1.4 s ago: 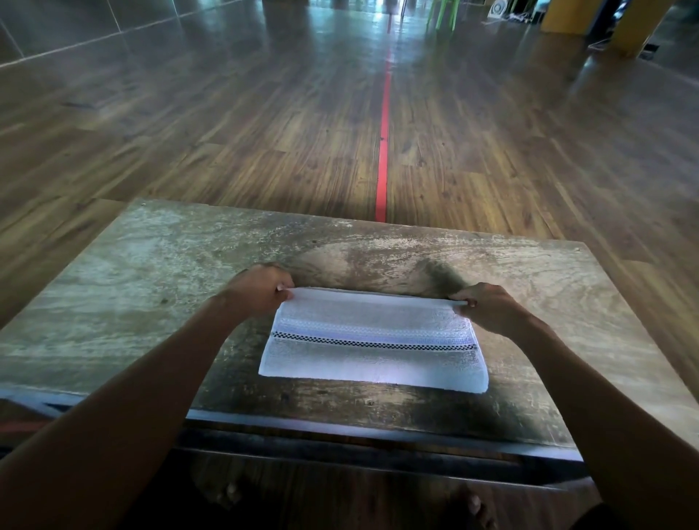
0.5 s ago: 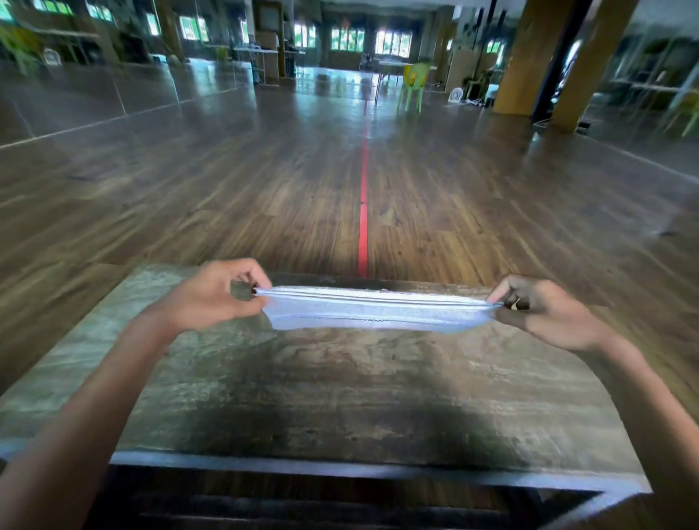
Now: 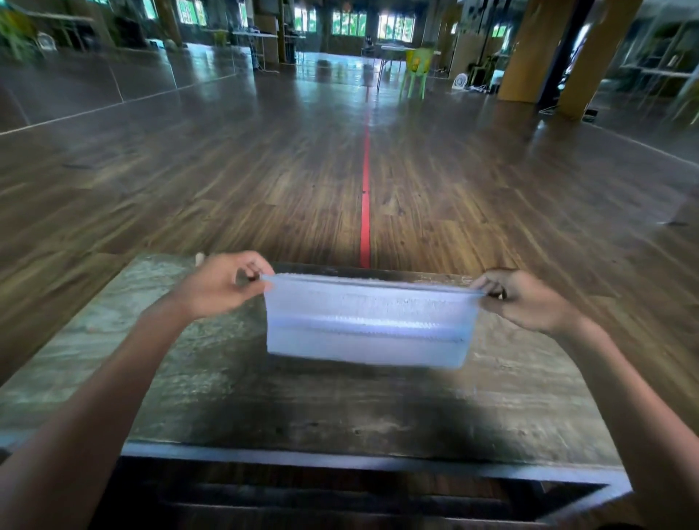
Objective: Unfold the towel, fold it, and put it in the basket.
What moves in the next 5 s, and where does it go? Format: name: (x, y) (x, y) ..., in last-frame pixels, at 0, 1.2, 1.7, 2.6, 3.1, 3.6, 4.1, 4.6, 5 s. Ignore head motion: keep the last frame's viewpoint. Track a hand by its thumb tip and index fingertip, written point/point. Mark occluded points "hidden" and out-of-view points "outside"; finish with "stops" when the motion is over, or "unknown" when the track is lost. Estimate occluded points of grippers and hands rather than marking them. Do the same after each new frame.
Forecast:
white towel with checkered stripe: (369, 321) (367, 372) (367, 372) (367, 372) (367, 372) (367, 372) (360, 374) (360, 372) (303, 355)
left hand: (272, 284)/(274, 277) (363, 433)/(356, 396) (310, 447)/(300, 398) (334, 363)/(323, 333) (292, 373)/(283, 343) (267, 385)/(259, 376) (277, 387)/(258, 385) (261, 392)/(256, 409) (246, 327)/(235, 316)
right hand: (476, 301)/(469, 298) (379, 426)/(382, 393) (427, 451)/(447, 411) (391, 369)/(397, 339) (439, 369)/(448, 345) (300, 328)/(292, 321) (293, 342)/(292, 333) (283, 325)/(282, 322) (299, 277)/(295, 271)

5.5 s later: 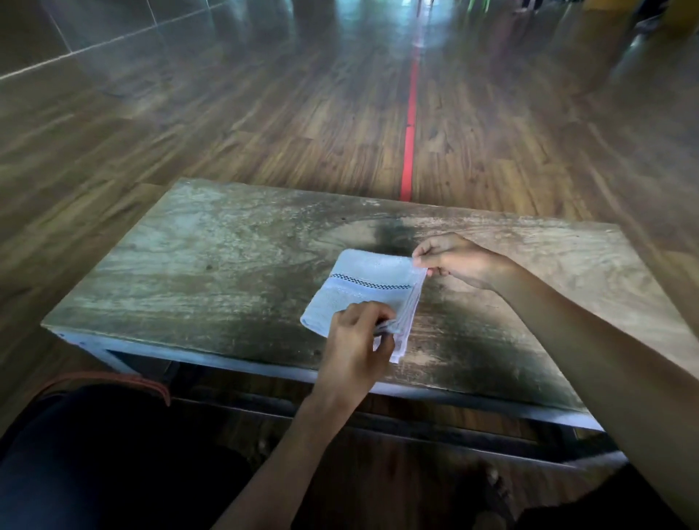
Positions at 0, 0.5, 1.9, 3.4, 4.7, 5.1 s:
white towel with checkered stripe: (366, 297) (366, 299) (409, 337) (399, 337) stops
left hand: (383, 333)/(390, 317) (399, 347)/(402, 327) (357, 294)/(357, 288) (354, 295)/(355, 296) (381, 390)/(375, 393) (356, 377)/(334, 369)
right hand: (415, 265)/(415, 262) (408, 276)/(411, 274) (439, 287)/(439, 277) (391, 305)/(403, 276) (376, 315)/(388, 280) (375, 310)/(392, 278)

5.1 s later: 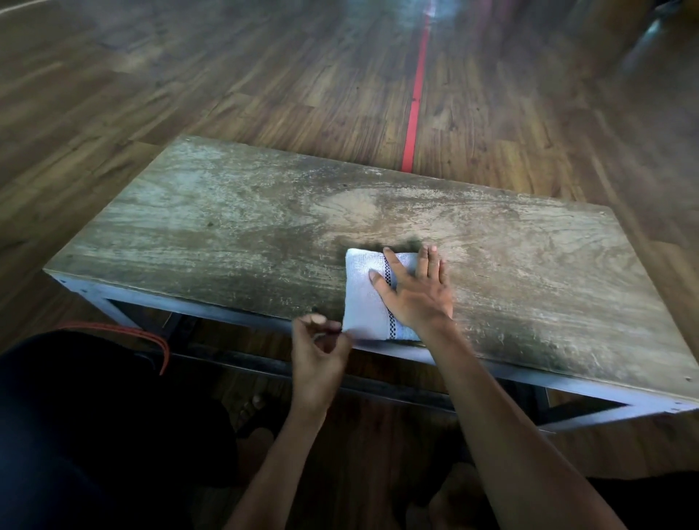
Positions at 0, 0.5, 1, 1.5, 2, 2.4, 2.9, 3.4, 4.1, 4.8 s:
white towel with checkered stripe: (391, 295) (396, 295) (396, 295) (396, 295) (396, 295) (396, 295) (396, 295) (396, 295) (402, 299) (223, 221)
left hand: (351, 331)/(331, 323) (439, 286)/(429, 255) (440, 285)/(428, 250) (435, 279)/(428, 250) (436, 279)/(428, 251) (436, 279)/(427, 252) (395, 281)/(381, 252) (367, 276)/(341, 253) (365, 267)/(352, 254) (142, 199)/(132, 164)
right hand: (373, 273)/(390, 244) (463, 308)/(463, 305) (438, 322)/(446, 323) (427, 319)/(436, 325) (419, 322)/(426, 330) (426, 328)/(447, 346) (404, 280)/(410, 253) (428, 282)/(448, 266) (433, 284)/(449, 264) (280, 177)/(267, 151)

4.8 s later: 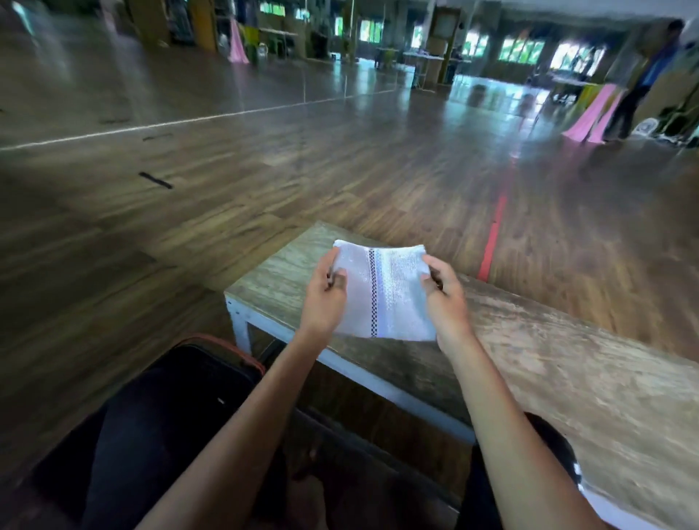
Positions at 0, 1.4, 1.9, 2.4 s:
white towel with checkered stripe: (381, 292) (168, 405) (178, 411) (177, 413)
left hand: (342, 268)/(338, 246) (136, 425)/(119, 421) (146, 433)/(130, 430) (168, 420)/(147, 414)
right hand: (423, 273)/(419, 256) (186, 374)/(176, 368) (192, 379)/(184, 375) (189, 398)/(188, 378)

